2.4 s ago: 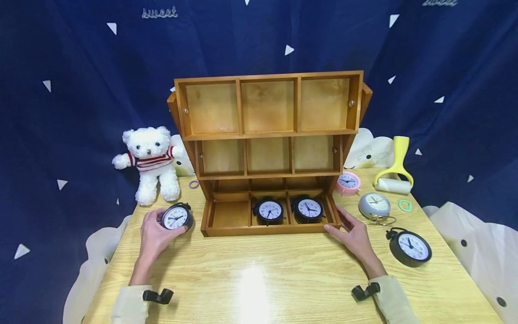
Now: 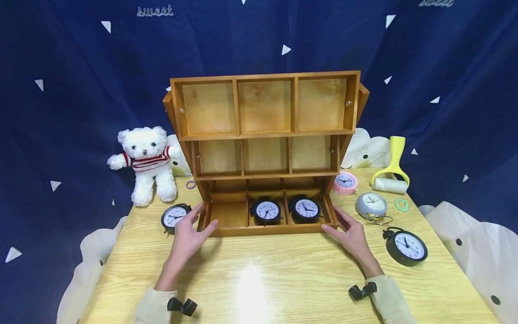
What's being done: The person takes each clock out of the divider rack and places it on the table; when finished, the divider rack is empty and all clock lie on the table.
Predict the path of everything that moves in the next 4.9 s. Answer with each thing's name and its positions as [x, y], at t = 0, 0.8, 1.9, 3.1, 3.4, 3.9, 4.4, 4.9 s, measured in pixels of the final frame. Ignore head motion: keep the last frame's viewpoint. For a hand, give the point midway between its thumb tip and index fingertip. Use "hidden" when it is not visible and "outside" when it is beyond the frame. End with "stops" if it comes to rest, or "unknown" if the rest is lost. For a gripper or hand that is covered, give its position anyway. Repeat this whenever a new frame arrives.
small black alarm clock: [266, 212] [266, 212] [270, 211] [270, 209] [268, 207] [263, 207] [252, 213] [235, 214]
left hand: [212, 212] [259, 213] [271, 210] [273, 211] [271, 209] [267, 210] [255, 214] [237, 216]

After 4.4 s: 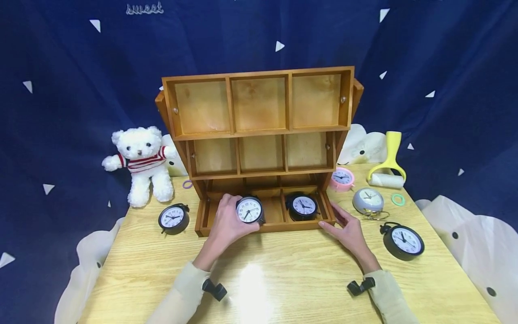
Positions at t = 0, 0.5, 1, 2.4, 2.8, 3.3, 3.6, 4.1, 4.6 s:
small black alarm clock: [249, 212] [232, 213] [218, 214] [164, 223] [145, 221] [134, 223] [136, 224] stops
left hand: [252, 213] [234, 215] [221, 217] [167, 224] [147, 223] [136, 225] [138, 226] [139, 226] [139, 215]

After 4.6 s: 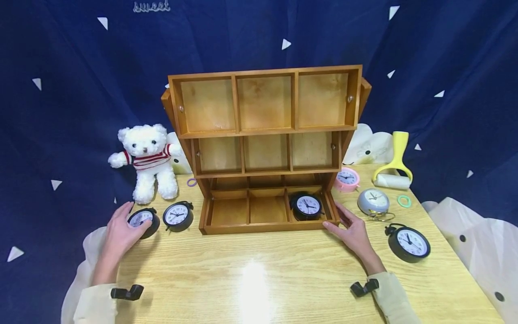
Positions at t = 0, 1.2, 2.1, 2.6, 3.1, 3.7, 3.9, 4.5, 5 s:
left hand: [144, 212] [258, 207] [298, 208] [307, 206] [310, 210] [313, 214] [312, 211] [313, 203] [308, 203]

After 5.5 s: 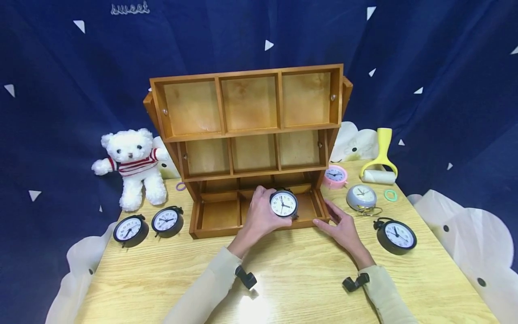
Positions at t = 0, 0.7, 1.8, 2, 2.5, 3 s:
small black alarm clock: [283, 204] [251, 217] [190, 240] [179, 242] [162, 256] [158, 259]
left hand: [285, 207] [253, 219] [193, 241] [181, 245] [166, 257] [162, 260]

